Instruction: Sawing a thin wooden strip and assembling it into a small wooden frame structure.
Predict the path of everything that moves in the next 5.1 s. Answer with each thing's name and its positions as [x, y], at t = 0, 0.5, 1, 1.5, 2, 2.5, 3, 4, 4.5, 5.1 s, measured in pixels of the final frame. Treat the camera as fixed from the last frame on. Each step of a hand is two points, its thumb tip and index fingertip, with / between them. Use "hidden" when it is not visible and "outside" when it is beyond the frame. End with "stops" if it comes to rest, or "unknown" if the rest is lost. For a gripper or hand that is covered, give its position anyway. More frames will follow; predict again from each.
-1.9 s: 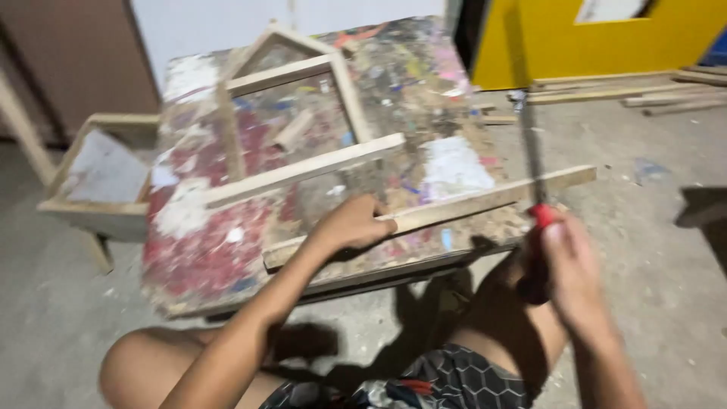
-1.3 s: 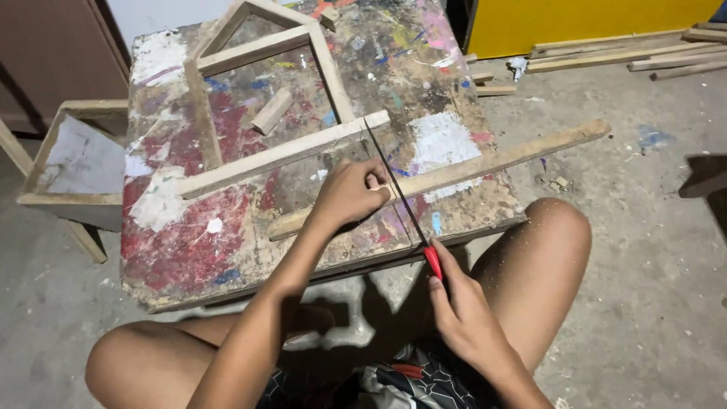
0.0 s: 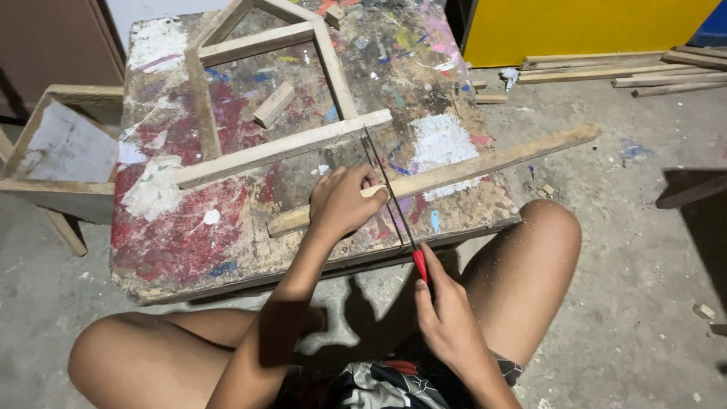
hand saw with red and black handle: [406, 225] [398, 230] [426, 215] [524, 72] [404, 76] [404, 87] [409, 88] [467, 78] [534, 138] [448, 136]
long thin wooden strip: [437, 177] [436, 179] [435, 177] [242, 103] [231, 152] [235, 153] [239, 148] [238, 157] [316, 194] [239, 160]
left hand: [378, 198]/[372, 191] [378, 196]/[371, 191] [390, 199]/[376, 177] [189, 152]/[179, 129] [184, 178]/[177, 162] [188, 176]/[185, 159] [193, 175]/[190, 157] [224, 170]/[212, 155] [288, 207]/[292, 217] [263, 149]/[254, 165]
right hand: [423, 290]/[423, 247] [411, 306]/[415, 243] [443, 299]/[448, 236] [510, 125]/[517, 122] [397, 97]/[407, 100] [401, 100]/[405, 113] [404, 102]/[402, 114] [462, 111]/[463, 103] [532, 190]/[533, 164] [431, 186]/[451, 149]

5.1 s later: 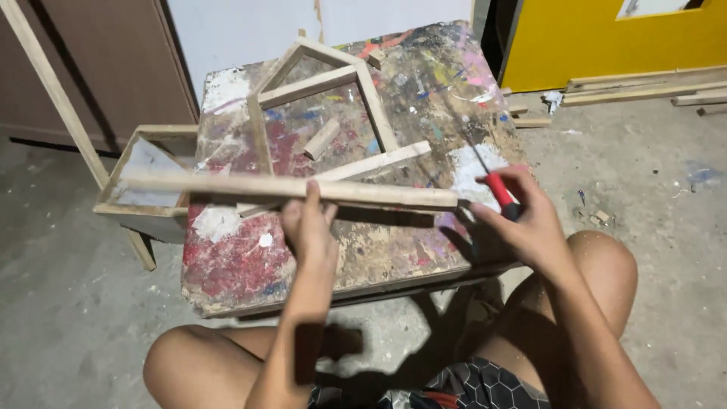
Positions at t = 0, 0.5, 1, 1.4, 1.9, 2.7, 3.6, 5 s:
hand saw with red and black handle: [483, 165] [452, 198] [429, 107] [414, 114] [423, 106] [422, 107] [426, 108] [430, 109]
long thin wooden strip: [290, 189] [325, 223] [275, 183] [274, 182] [275, 180] [276, 182] [282, 179] [292, 176]
left hand: [311, 179]/[302, 192] [316, 251]/[306, 222] [248, 201]/[244, 183] [251, 201]/[249, 186] [252, 198]/[250, 184] [254, 200]/[252, 185] [226, 218]/[218, 191] [234, 198]/[229, 179]
right hand: [467, 212]/[487, 176] [482, 236]/[477, 191] [436, 151]/[434, 114] [427, 144]/[426, 122] [431, 132]/[433, 127] [429, 132]/[435, 128] [434, 132]/[438, 132] [436, 133]/[443, 135]

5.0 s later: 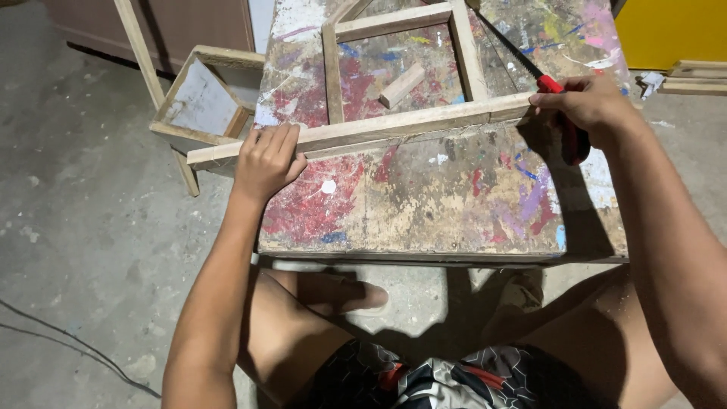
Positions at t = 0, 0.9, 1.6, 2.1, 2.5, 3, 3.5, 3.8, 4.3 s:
hand saw with red and black handle: [534, 72] [675, 194] [600, 216] [583, 221] [564, 219] [569, 223] [566, 223] [568, 226] [564, 218]
long thin wooden strip: [361, 131] [585, 185] [590, 178] [582, 168] [583, 163] [594, 161] [597, 167] stops
left hand: [296, 146]/[294, 124] [541, 200]/[520, 189] [530, 182]/[519, 178] [527, 172]/[515, 150] [523, 174]/[508, 152] [535, 176]/[517, 161] [536, 176]/[526, 161] [535, 176]/[525, 159] [535, 182]/[527, 164]
right hand: [535, 102]/[542, 105] [676, 272]/[664, 243] [598, 293]/[606, 251] [591, 303]/[599, 249] [576, 300]/[584, 250] [579, 295]/[589, 251] [573, 298]/[586, 253] [574, 296]/[586, 255] [569, 282]/[577, 241]

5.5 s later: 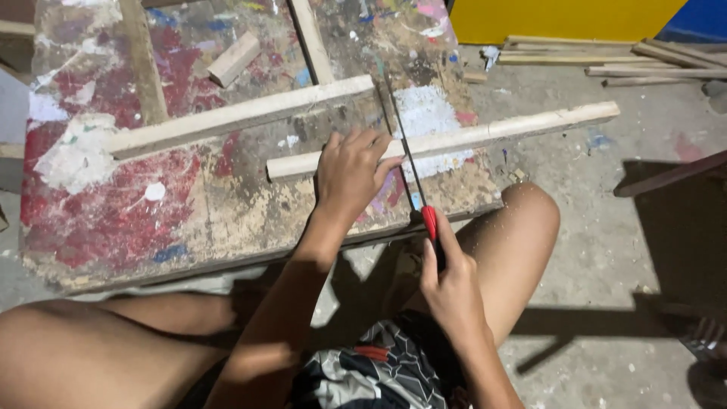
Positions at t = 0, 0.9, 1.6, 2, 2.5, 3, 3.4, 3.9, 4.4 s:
hand saw with red and black handle: [418, 185] [425, 206] [415, 182] [413, 177] [415, 178] [409, 160] [552, 120] [572, 136] [428, 194]
left hand: [399, 157]/[389, 138] [394, 155]/[389, 132] [396, 156]/[387, 137] [395, 156]/[385, 137] [396, 158]/[387, 138] [399, 168]/[390, 147] [382, 157]/[392, 133] [374, 147]/[381, 123] [390, 161]/[386, 140]
right hand: [430, 251]/[436, 209] [441, 278]/[447, 240] [423, 248]/[430, 207] [421, 239]/[428, 199] [422, 240]/[428, 202] [413, 216]/[420, 182] [508, 213]/[521, 194] [526, 224]/[546, 203] [443, 270]/[449, 230]

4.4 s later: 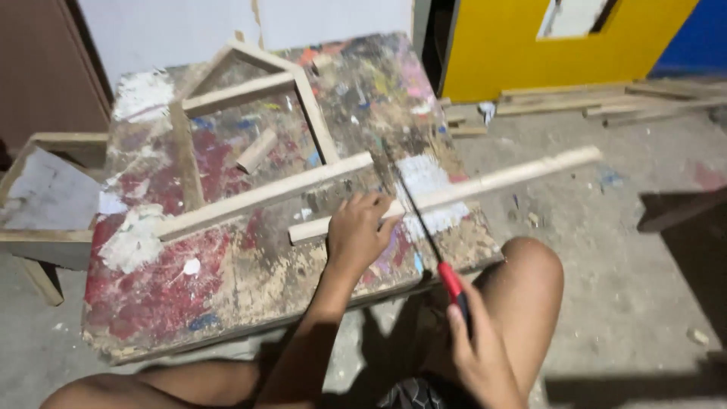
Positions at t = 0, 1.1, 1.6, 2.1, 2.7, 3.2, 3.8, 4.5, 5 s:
hand saw with red and black handle: [432, 244] [445, 294] [443, 291] [439, 280] [458, 306] [444, 282] [431, 247] [483, 226] [541, 226]
long thin wooden strip: [448, 194] [450, 197] [449, 195] [448, 193] [449, 191] [450, 197] [458, 201] [452, 200] [430, 200]
left hand: [396, 217]/[390, 198] [404, 211]/[378, 196] [405, 211]/[383, 191] [407, 211]/[386, 188] [408, 208]/[389, 189] [410, 214]/[390, 193] [411, 216]/[388, 189] [410, 215]/[390, 199] [386, 213]/[385, 188]
right hand: [452, 315]/[454, 276] [465, 376]/[468, 334] [458, 369]/[463, 332] [455, 352]/[460, 313] [477, 387]/[485, 352] [461, 362]/[468, 326] [447, 313]/[449, 270] [475, 298]/[492, 263] [527, 311]/[553, 271]

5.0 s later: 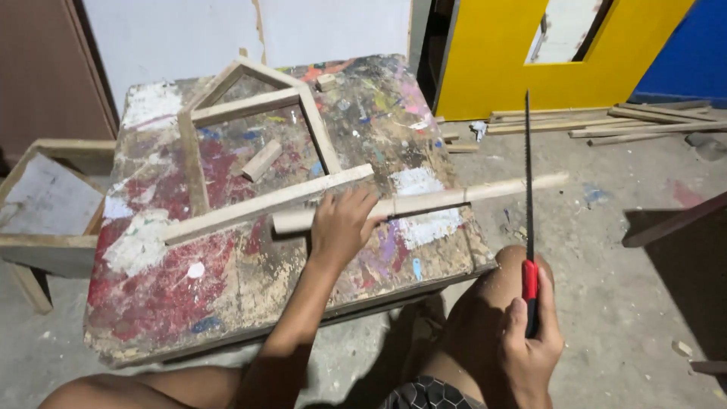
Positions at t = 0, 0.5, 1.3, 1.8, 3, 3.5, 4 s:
hand saw with red and black handle: [529, 227] [444, 247] [435, 298] [439, 303] [426, 268] [434, 292] [439, 296]
left hand: [381, 214]/[381, 190] [386, 217]/[374, 203] [389, 218]/[370, 199] [390, 217]/[367, 200] [388, 218]/[367, 201] [392, 213]/[366, 202] [391, 214]/[363, 194]
right hand: [516, 307]/[540, 269] [460, 315]/[465, 278] [460, 374]/[463, 335] [460, 377]/[465, 341] [444, 338]/[448, 299] [454, 363]/[457, 328] [463, 369]/[465, 333]

